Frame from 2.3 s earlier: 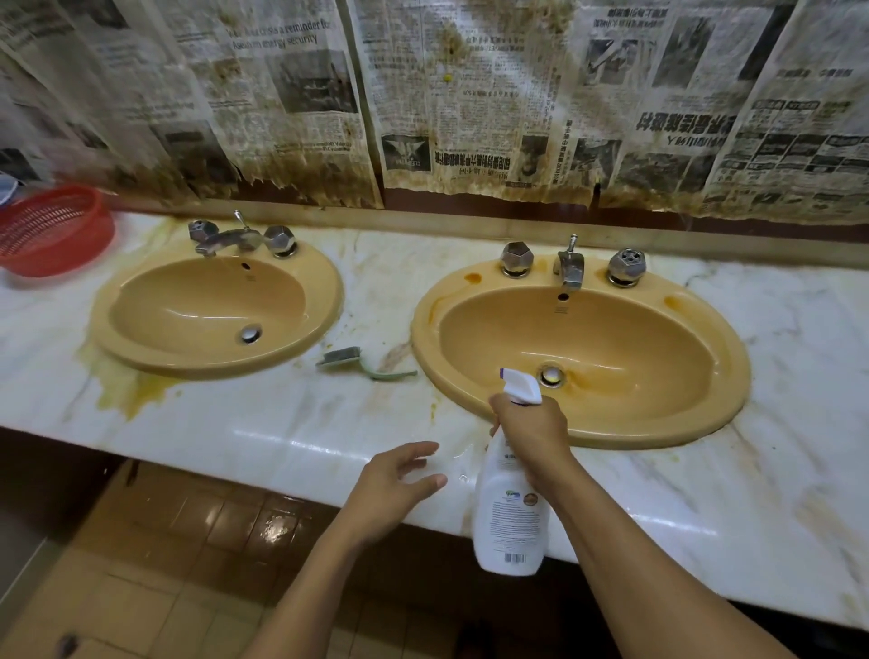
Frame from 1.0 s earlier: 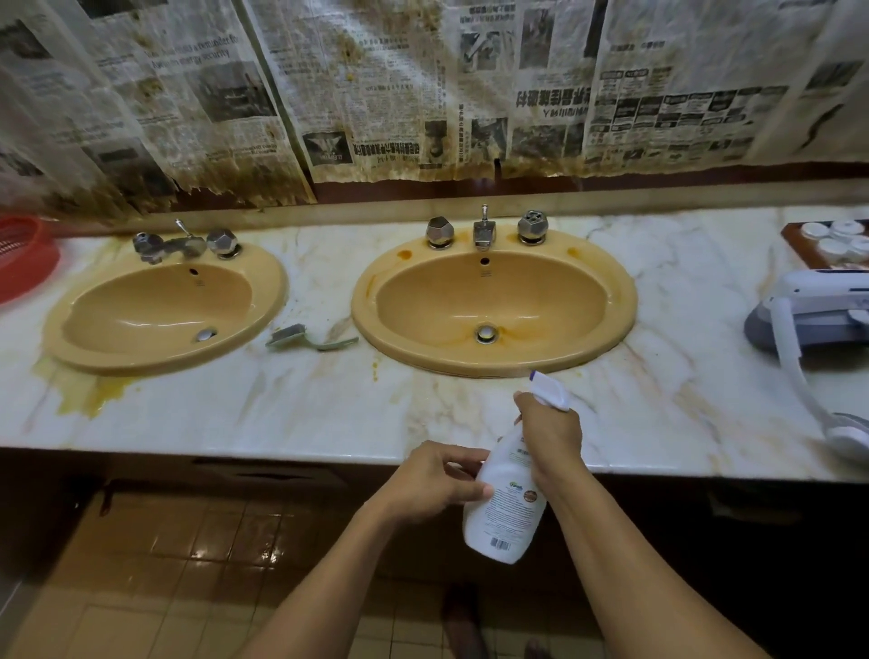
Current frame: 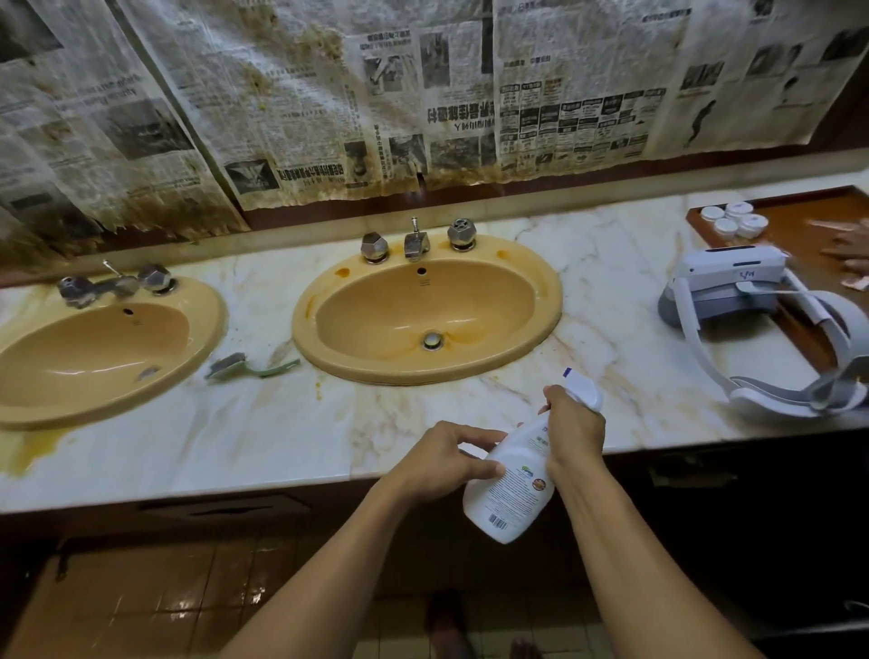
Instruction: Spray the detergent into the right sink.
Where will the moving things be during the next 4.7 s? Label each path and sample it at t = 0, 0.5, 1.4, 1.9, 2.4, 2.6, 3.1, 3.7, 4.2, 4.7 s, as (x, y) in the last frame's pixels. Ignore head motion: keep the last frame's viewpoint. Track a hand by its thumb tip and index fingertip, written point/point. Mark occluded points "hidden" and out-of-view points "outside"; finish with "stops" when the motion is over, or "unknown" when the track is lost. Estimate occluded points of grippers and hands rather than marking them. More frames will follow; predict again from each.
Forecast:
white detergent spray bottle: (525, 465) (543, 435) (539, 377) (571, 354) (571, 349) (567, 340) (553, 327) (540, 317) (516, 313) (451, 321)
left hand: (502, 465)/(514, 440) (525, 446)/(532, 412) (521, 385)/(530, 357) (559, 371)/(554, 343) (562, 366)/(562, 343) (558, 358)/(559, 332) (546, 346)/(541, 320) (531, 334)/(529, 305) (506, 335)/(504, 304) (443, 345)/(438, 312)
right hand: (544, 395)/(544, 407) (565, 367)/(563, 380) (566, 312)/(562, 329) (575, 286)/(573, 305) (550, 283)/(554, 300) (554, 280)/(555, 294) (536, 262)/(537, 279) (515, 246)/(520, 265) (493, 246)/(506, 269) (409, 267)/(429, 272)

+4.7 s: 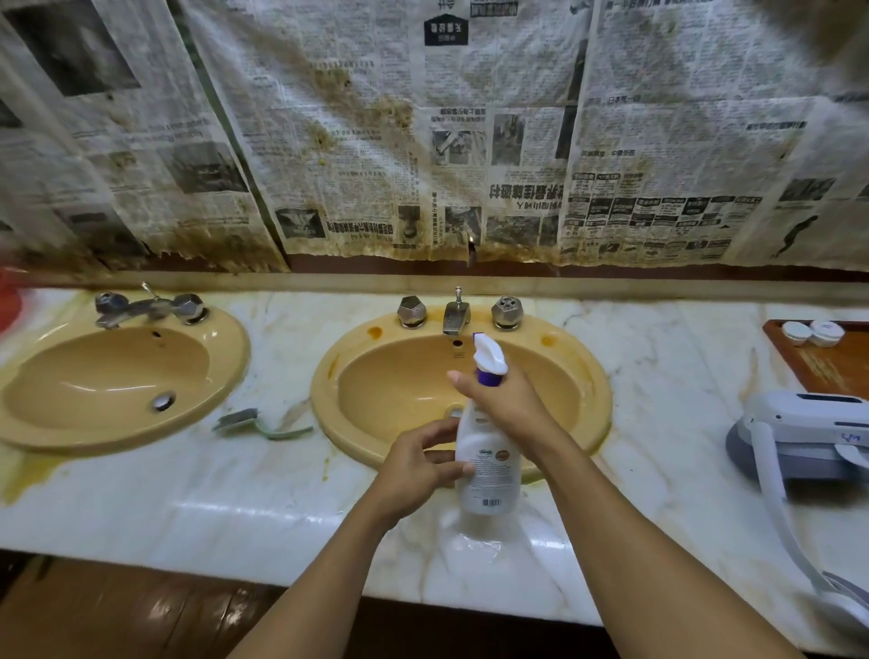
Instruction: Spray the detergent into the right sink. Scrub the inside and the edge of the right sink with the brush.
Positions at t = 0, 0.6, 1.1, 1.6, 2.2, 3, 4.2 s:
white detergent spray bottle: (487, 442) (229, 459) (201, 465) (217, 466) stops
light green scrub brush: (258, 425) (258, 425) (258, 425) (295, 410) (457, 445) (493, 438) (481, 396)
left hand: (473, 467)/(473, 422) (225, 500)/(214, 465) (203, 503)/(188, 475) (255, 541)/(253, 526) (343, 466)/(326, 439) (358, 439)/(347, 415) (353, 431)/(341, 406)
right hand: (450, 373)/(470, 375) (343, 449)/(350, 406) (293, 435)/(284, 418) (326, 431)/(328, 441) (481, 446)/(462, 439) (505, 434)/(501, 439) (498, 398)/(494, 399)

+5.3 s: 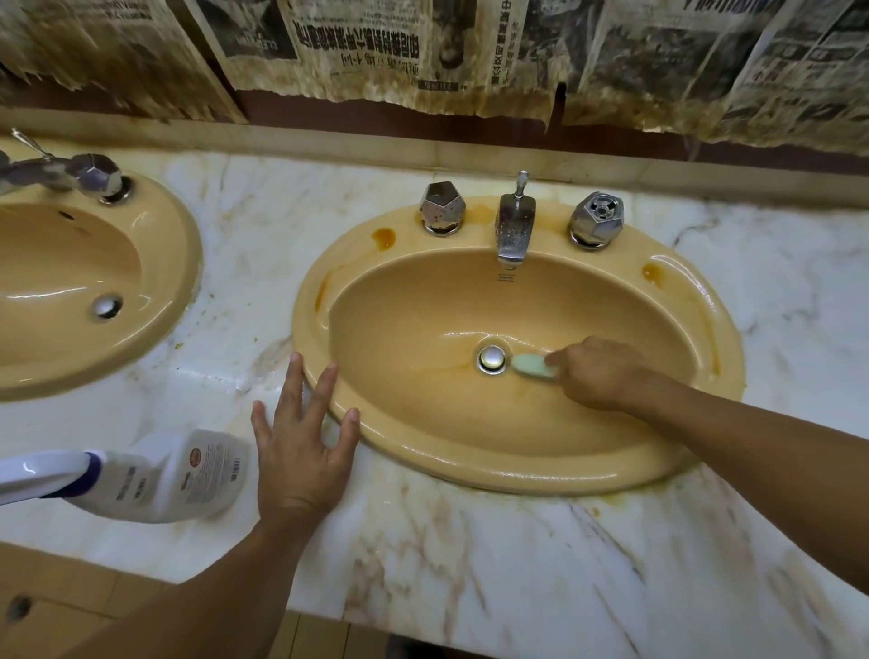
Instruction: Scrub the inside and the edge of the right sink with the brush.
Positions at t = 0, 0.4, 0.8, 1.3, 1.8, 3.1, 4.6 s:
light green scrub brush: (539, 365) (531, 412) (532, 405) (534, 349) (503, 362) (479, 367) (545, 384)
right hand: (561, 376)/(545, 368) (551, 411)/(536, 403) (551, 403)/(533, 395) (563, 352)/(551, 351) (517, 365)/(505, 352) (495, 369)/(480, 358) (563, 389)/(541, 379)

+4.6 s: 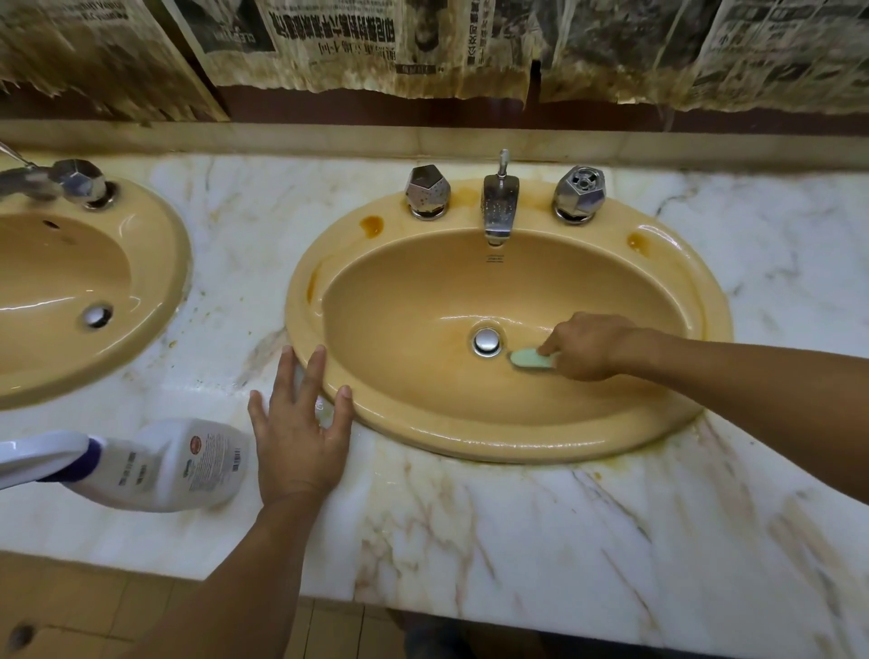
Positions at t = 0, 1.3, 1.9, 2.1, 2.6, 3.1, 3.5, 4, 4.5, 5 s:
light green scrub brush: (539, 359) (601, 383) (608, 375) (630, 315) (618, 290) (592, 281) (558, 282) (515, 265) (539, 319) (512, 283)
right hand: (557, 361)/(536, 354) (620, 379)/(597, 378) (642, 368)/(628, 383) (659, 318)/(653, 330) (638, 295)/(620, 293) (619, 283)/(599, 272) (585, 283)/(560, 265) (543, 275)/(521, 254) (556, 313)/(543, 298) (546, 297)/(526, 276)

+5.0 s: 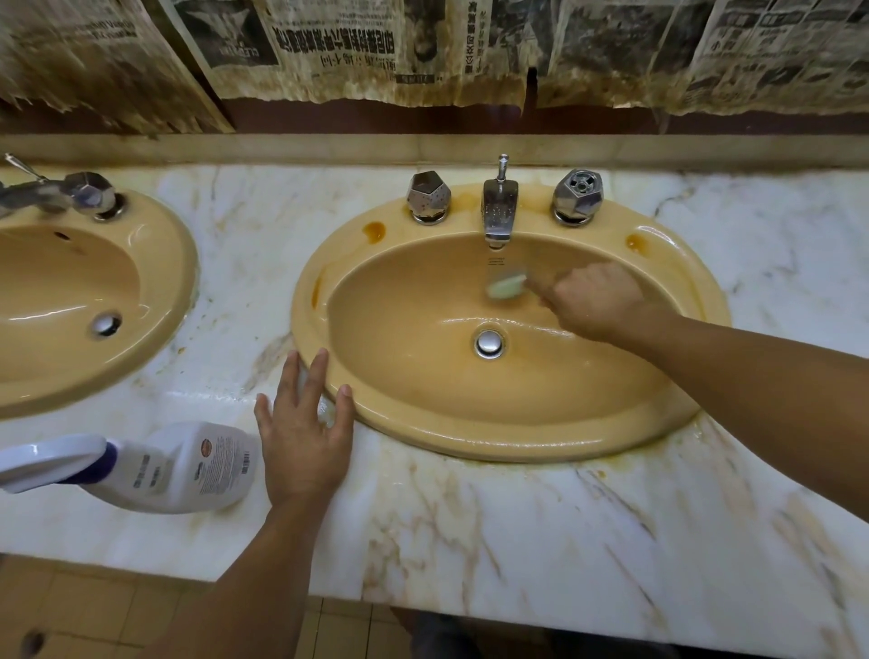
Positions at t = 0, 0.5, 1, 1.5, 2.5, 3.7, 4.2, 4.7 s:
light green scrub brush: (513, 285) (579, 374) (627, 371) (633, 343) (535, 329) (519, 346) (509, 366) (538, 406)
right hand: (547, 298)/(527, 278) (597, 355)/(613, 361) (643, 348)/(665, 361) (648, 333)/(668, 351) (551, 330)/(548, 334) (543, 340)/(544, 344) (520, 370)/(515, 376) (564, 383)/(554, 395)

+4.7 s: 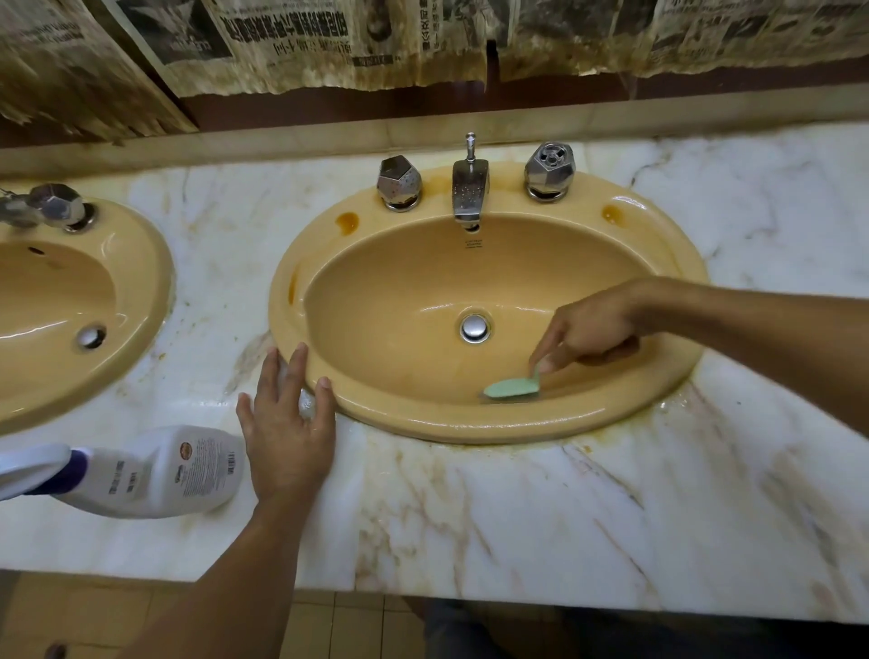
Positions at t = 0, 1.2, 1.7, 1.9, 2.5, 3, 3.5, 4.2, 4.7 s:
light green scrub brush: (521, 386) (600, 361) (575, 374) (482, 389) (414, 310) (396, 316) (406, 372) (446, 382) (476, 376)
left hand: (319, 381)/(300, 348) (319, 380)/(300, 347) (320, 381)/(301, 349) (320, 382)/(301, 349) (397, 289)/(418, 329) (397, 316)/(399, 335) (391, 367)/(393, 367) (428, 380)/(430, 379) (460, 380)/(460, 388)
right hand: (545, 362)/(536, 374) (604, 334)/(612, 333) (587, 355)/(596, 357) (507, 373)/(503, 382) (447, 346)/(426, 314) (630, 301)/(636, 267) (734, 307)/(733, 276) (730, 305)/(736, 271) (733, 304)/(737, 270)

